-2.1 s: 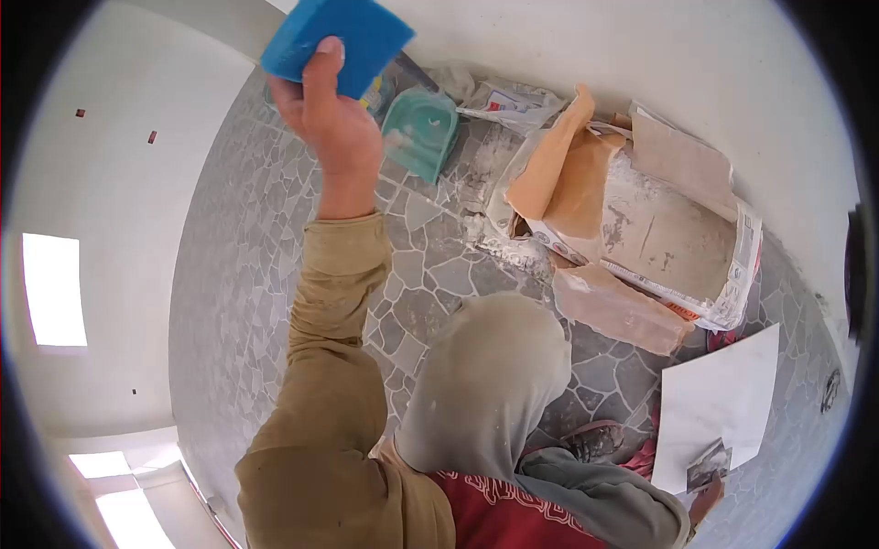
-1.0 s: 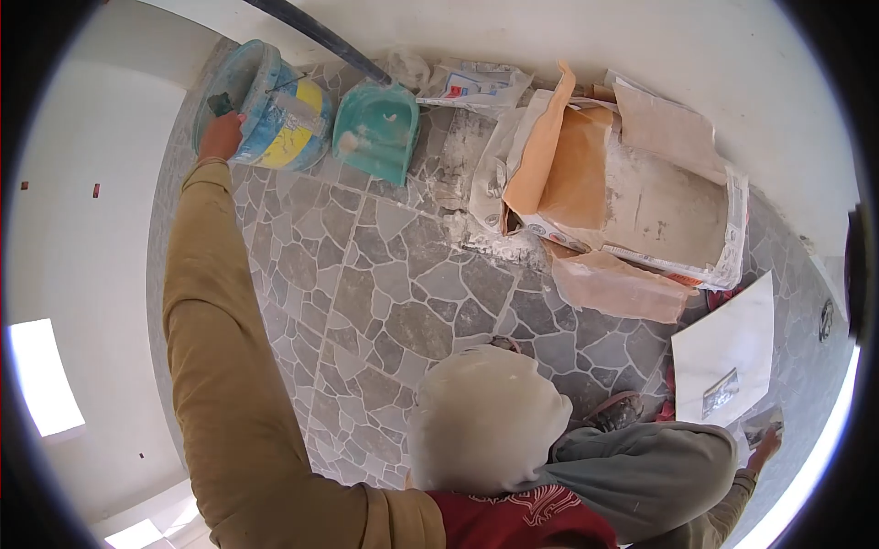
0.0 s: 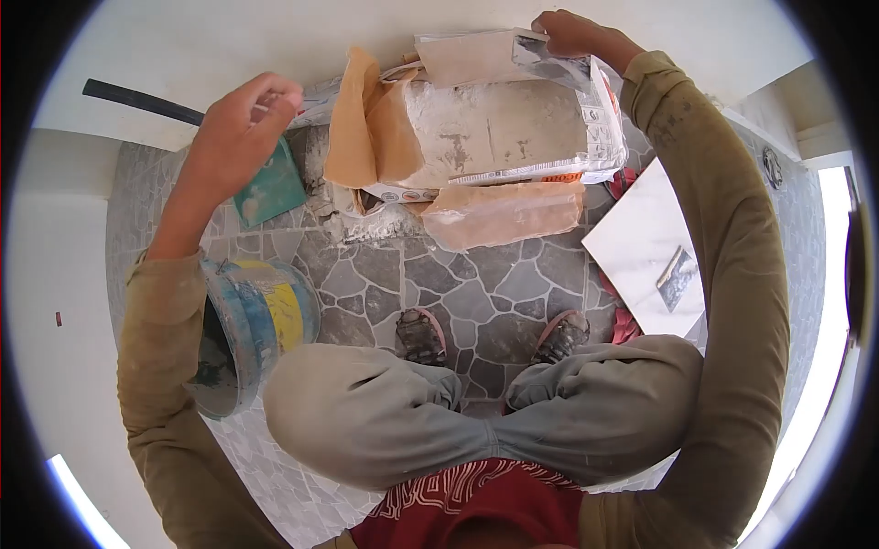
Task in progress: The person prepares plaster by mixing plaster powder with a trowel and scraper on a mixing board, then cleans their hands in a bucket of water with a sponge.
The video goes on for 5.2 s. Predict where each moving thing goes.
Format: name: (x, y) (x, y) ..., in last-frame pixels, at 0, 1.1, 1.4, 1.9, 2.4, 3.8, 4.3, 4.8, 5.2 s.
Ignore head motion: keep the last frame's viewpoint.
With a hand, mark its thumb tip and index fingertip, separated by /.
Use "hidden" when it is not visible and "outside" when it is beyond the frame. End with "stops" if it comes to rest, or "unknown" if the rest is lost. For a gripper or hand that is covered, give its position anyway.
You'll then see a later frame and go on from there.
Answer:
torn paper bag of plaster: (474, 130) (479, 133) (463, 133) (469, 127) (480, 127) (497, 127) (488, 132) (478, 132) (481, 130)
metal plaster scraper: (530, 48) (594, 121) (511, 136) (551, 92) (553, 106) (523, 229) (524, 246) (522, 253) (525, 260)
left hand: (297, 103)/(290, 92) (381, 66)/(370, 60) (363, 81)/(351, 76) (376, 64)/(361, 59) (428, 45)/(408, 40) (453, 22)/(434, 15) (398, 46)/(395, 40) (391, 80)/(373, 71) (371, 94)/(355, 98)
right hand: (550, 43)/(545, 36) (576, 90)/(589, 73) (498, 105)/(489, 78) (538, 40)/(539, 43) (542, 50)/(551, 52) (507, 203)/(514, 189) (504, 204)/(500, 189) (505, 209)/(501, 208) (512, 220)/(512, 217)

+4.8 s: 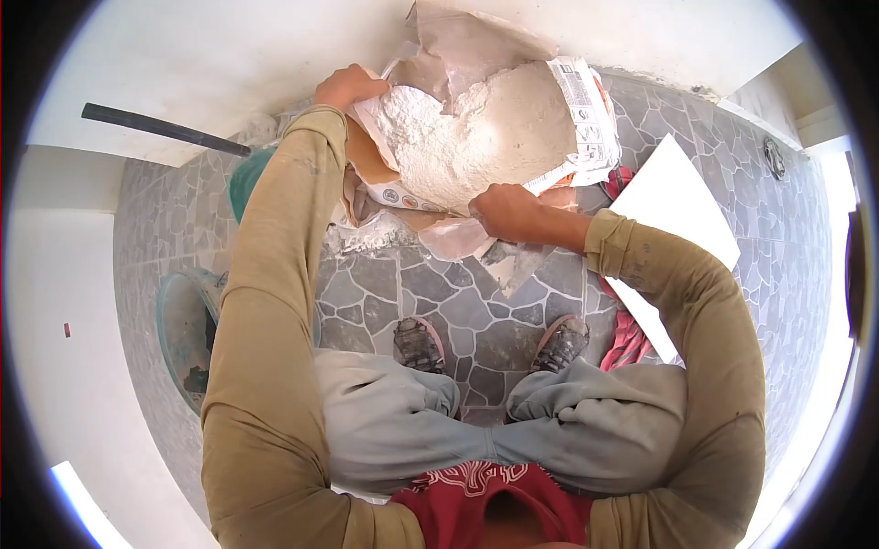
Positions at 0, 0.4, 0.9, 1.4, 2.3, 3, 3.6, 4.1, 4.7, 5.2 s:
metal plaster scraper: (512, 262) (516, 269) (525, 265) (530, 266) (548, 256) (523, 129) (513, 90) (539, 99) (531, 125) (510, 123)
left hand: (376, 94)/(359, 85) (358, 109)/(343, 113) (401, 58)/(391, 69) (421, 42)/(421, 50) (375, 51)/(386, 62) (373, 66)/(372, 42) (265, 77)/(268, 74) (267, 119)/(269, 117) (260, 130)/(263, 129) (259, 135)/(261, 133)
right hand: (494, 218)/(490, 217) (502, 229)/(502, 226) (504, 217)/(500, 218) (504, 214)/(501, 212) (519, 203)/(517, 203) (530, 114)/(533, 124) (528, 80)/(533, 81) (547, 93)/(549, 86) (535, 128)/(533, 126) (535, 132)/(535, 126)

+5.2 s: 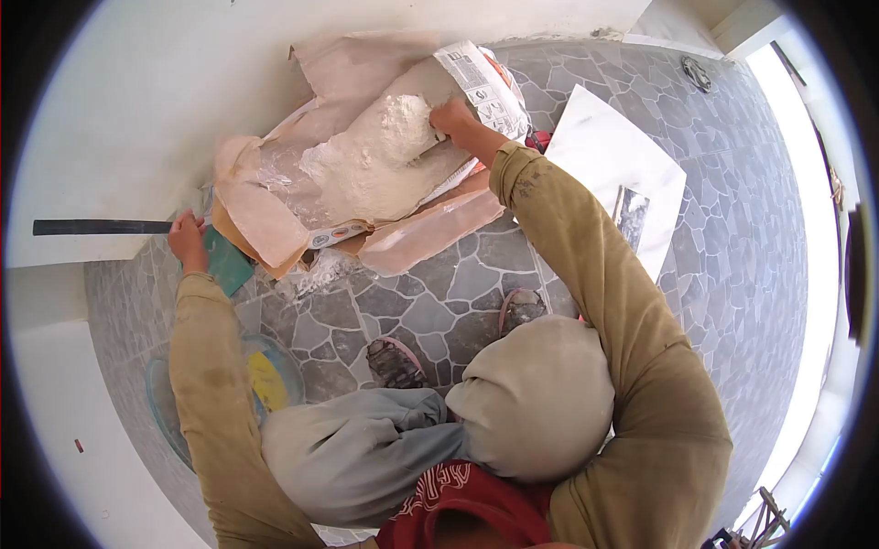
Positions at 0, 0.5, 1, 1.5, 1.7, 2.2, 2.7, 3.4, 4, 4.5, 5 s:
metal plaster scraper: (415, 128) (443, 80) (633, 119) (657, 191) (637, 188) (642, 153) (395, 87) (404, 117) (412, 128) (415, 129) (482, 85)
plaster-smeared metal scraper: (629, 217) (629, 217) (629, 217) (565, 207) (549, 203) (543, 213) stops
left hand: (189, 211)/(191, 209) (164, 202)/(164, 197) (588, 233)/(595, 229) (557, 244)/(571, 216) (537, 239)/(554, 213) (217, 92)/(218, 83) (194, 226)/(200, 219) (209, 231)/(214, 225) (207, 232)/(211, 226) (204, 232)/(209, 226) (217, 229)/(220, 226)
right hand: (441, 128)/(439, 123) (460, 78)/(462, 78) (646, 126)/(642, 120) (670, 203)/(665, 190) (653, 200)/(650, 188) (657, 151)/(650, 134) (406, 86)/(389, 83) (419, 121)/(422, 116) (422, 127)/(412, 123) (430, 113)/(428, 117) (504, 82)/(493, 75)

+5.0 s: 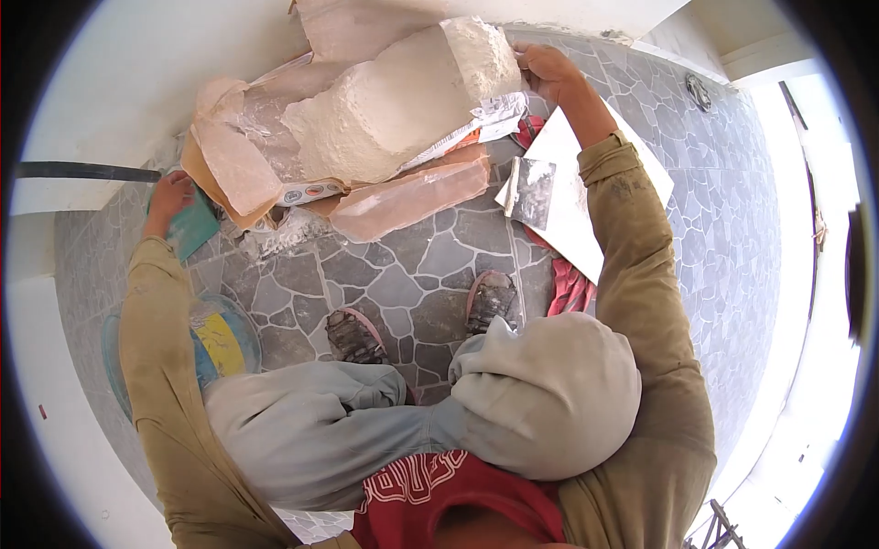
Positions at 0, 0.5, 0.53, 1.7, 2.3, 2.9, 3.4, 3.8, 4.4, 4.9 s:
metal plaster scraper: (485, 59) (642, 178) (642, 181) (343, 104) (397, 84) (388, 106) (439, 54) (616, 113) (628, 174) (359, 75)
left hand: (187, 178)/(191, 176) (187, 183)/(189, 184) (186, 183)/(189, 184) (180, 183)/(184, 178) (186, 186)/(188, 178) (186, 175)/(187, 167) (176, 180)/(176, 171) (169, 189)/(169, 179) (178, 189)/(179, 173) (190, 171)/(191, 163)
right hand: (508, 59)/(497, 51) (654, 184)/(648, 171) (654, 186)/(649, 173) (364, 90)/(349, 94) (409, 75)/(391, 66) (403, 95)/(388, 96) (464, 43)/(446, 39) (631, 116)/(618, 104) (639, 190)/(636, 173) (391, 62)/(365, 56)

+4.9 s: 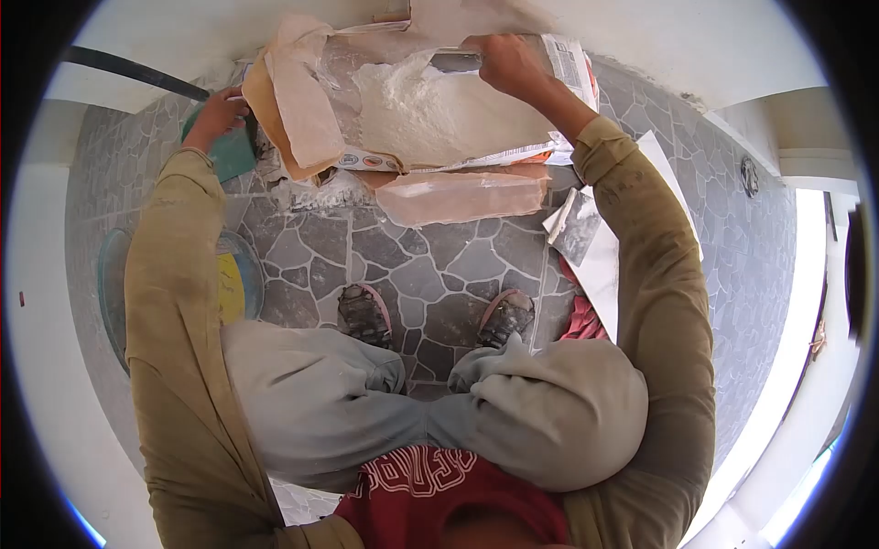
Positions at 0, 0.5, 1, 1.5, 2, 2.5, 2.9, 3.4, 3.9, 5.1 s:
metal plaster scraper: (456, 60) (411, 92) (463, 80) (460, 91) (476, 93) (580, 88) (684, 229) (690, 260) (691, 309) (701, 226)
plaster-smeared metal scraper: (574, 224) (574, 224) (574, 224) (574, 224) (574, 224) (574, 224) (574, 224) (578, 229) (572, 215) (505, 234)
left hand: (244, 100)/(246, 92) (224, 122)/(227, 115) (230, 114)/(234, 105) (226, 117)/(230, 110) (222, 98)/(225, 92) (218, 65)/(223, 62) outside (601, 222)/(606, 183) (591, 203)/(596, 173) (572, 209)/(548, 204)
right hand: (493, 59)/(469, 43) (439, 84)/(417, 82) (490, 85)/(481, 78) (482, 94)/(464, 88) (499, 86)/(483, 89) (603, 94)/(591, 86) (693, 235)/(689, 228) (697, 273)/(702, 264) (695, 315)/(695, 311) (706, 233)/(708, 225)

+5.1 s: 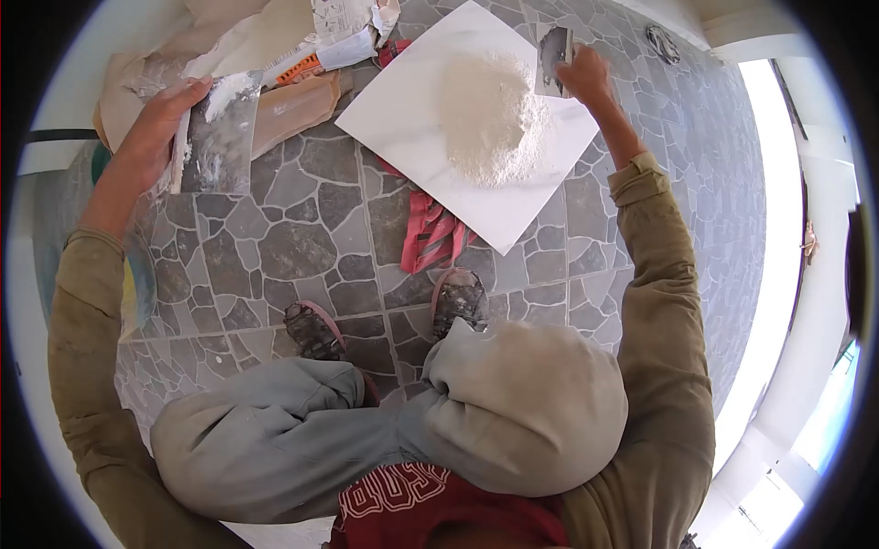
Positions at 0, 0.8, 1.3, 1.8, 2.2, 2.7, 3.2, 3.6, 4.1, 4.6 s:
metal plaster scraper: (554, 60) (442, 80) (490, 122) (506, 128) (520, 106) (513, 79) (544, 65) (512, 59) (501, 46) (425, 88)
plaster-smeared metal scraper: (216, 133) (204, 106) (210, 111) (190, 117) (179, 132) (177, 140) (177, 145) (174, 147) (173, 141) (188, 129)
left hand: (208, 78)/(221, 87) (181, 90)/(190, 90) (196, 85)/(201, 90) (175, 92)/(180, 95) (166, 105)/(167, 108) (162, 112)/(166, 114) (159, 119)/(164, 121) (159, 121)/(167, 126) (159, 117)/(169, 122) (175, 101)/(187, 106)
right hand: (561, 65)/(566, 59) (479, 82)/(467, 69) (520, 123)/(498, 121) (523, 144)/(532, 142) (541, 122)/(549, 113) (538, 70)/(531, 58) (543, 77)/(552, 76) (509, 71)/(522, 68) (499, 64)/(509, 57) (453, 103)/(454, 94)

